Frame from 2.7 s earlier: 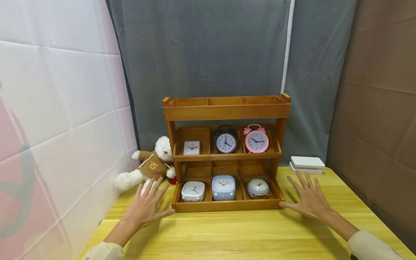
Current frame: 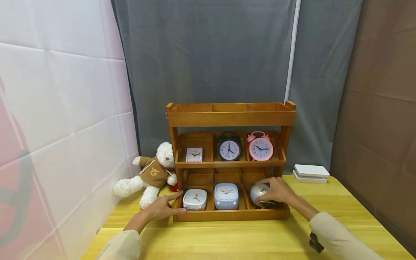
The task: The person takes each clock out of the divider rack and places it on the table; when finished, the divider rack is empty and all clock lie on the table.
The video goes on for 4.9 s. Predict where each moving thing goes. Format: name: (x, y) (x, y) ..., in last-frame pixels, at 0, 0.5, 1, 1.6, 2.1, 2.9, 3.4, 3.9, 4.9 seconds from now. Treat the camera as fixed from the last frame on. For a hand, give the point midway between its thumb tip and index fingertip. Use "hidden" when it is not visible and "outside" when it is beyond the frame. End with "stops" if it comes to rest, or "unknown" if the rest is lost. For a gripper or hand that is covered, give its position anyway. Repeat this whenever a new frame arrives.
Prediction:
round grey alarm clock: (261, 194) (272, 190) (297, 194) (293, 191) stops
right hand: (246, 192) (258, 188) (280, 191) (279, 188) (278, 185) (278, 183) (269, 189) (247, 193) (216, 194)

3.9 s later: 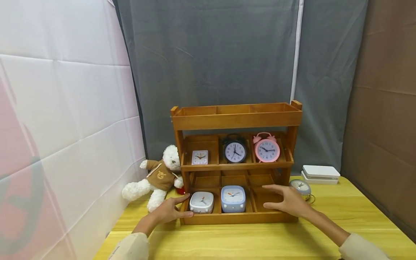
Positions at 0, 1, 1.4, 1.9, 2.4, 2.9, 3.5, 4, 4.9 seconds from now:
light blue square alarm clock: (233, 199) (233, 199) (233, 198) (234, 195) (250, 195) (277, 196) (311, 186) (328, 184) (326, 189)
right hand: (253, 195) (223, 197) (221, 200) (223, 194) (238, 194) (265, 195) (298, 184) (314, 181) (311, 186)

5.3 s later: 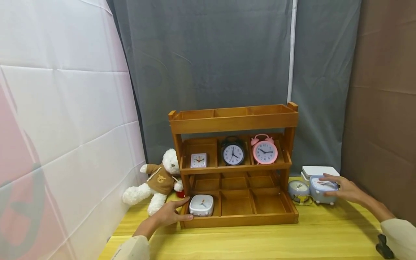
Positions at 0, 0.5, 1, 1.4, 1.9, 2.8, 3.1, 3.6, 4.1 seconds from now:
right hand: (310, 187) (310, 187) (306, 186) (293, 187) (272, 194) (237, 196) (225, 195) (205, 196) (191, 201)

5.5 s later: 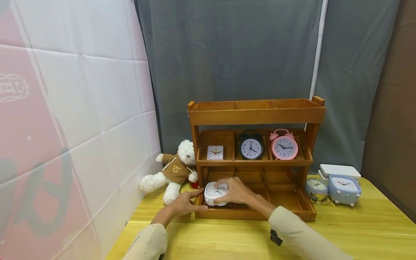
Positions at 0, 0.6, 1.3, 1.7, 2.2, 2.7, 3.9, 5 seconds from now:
white rounded square alarm clock: (216, 194) (227, 194) (252, 194) (273, 192) (297, 193) (321, 197) (331, 214) (327, 209)
right hand: (205, 194) (216, 194) (241, 195) (260, 194) (284, 195) (307, 198) (318, 215) (313, 209)

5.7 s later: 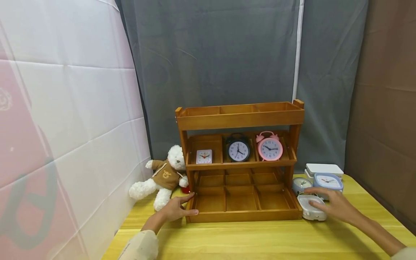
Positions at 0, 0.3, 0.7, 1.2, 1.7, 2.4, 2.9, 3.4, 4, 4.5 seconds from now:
pink twin-bell alarm clock: (270, 149) (270, 149) (270, 149) (270, 149) (270, 149) (273, 148) (281, 154) (295, 163) (319, 175) (336, 195)
right hand: (296, 195) (292, 179) (285, 159) (270, 146) (265, 143) (270, 140) (278, 147) (294, 156) (317, 169) (332, 188)

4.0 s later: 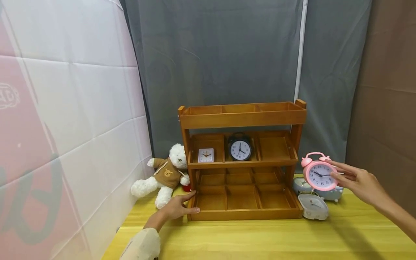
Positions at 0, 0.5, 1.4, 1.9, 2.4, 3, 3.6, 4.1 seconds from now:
pink twin-bell alarm clock: (320, 175) (339, 194) (348, 215) stops
right hand: (319, 169) (333, 188) (339, 206) (339, 209) (340, 200) (318, 182) (297, 167) (278, 154)

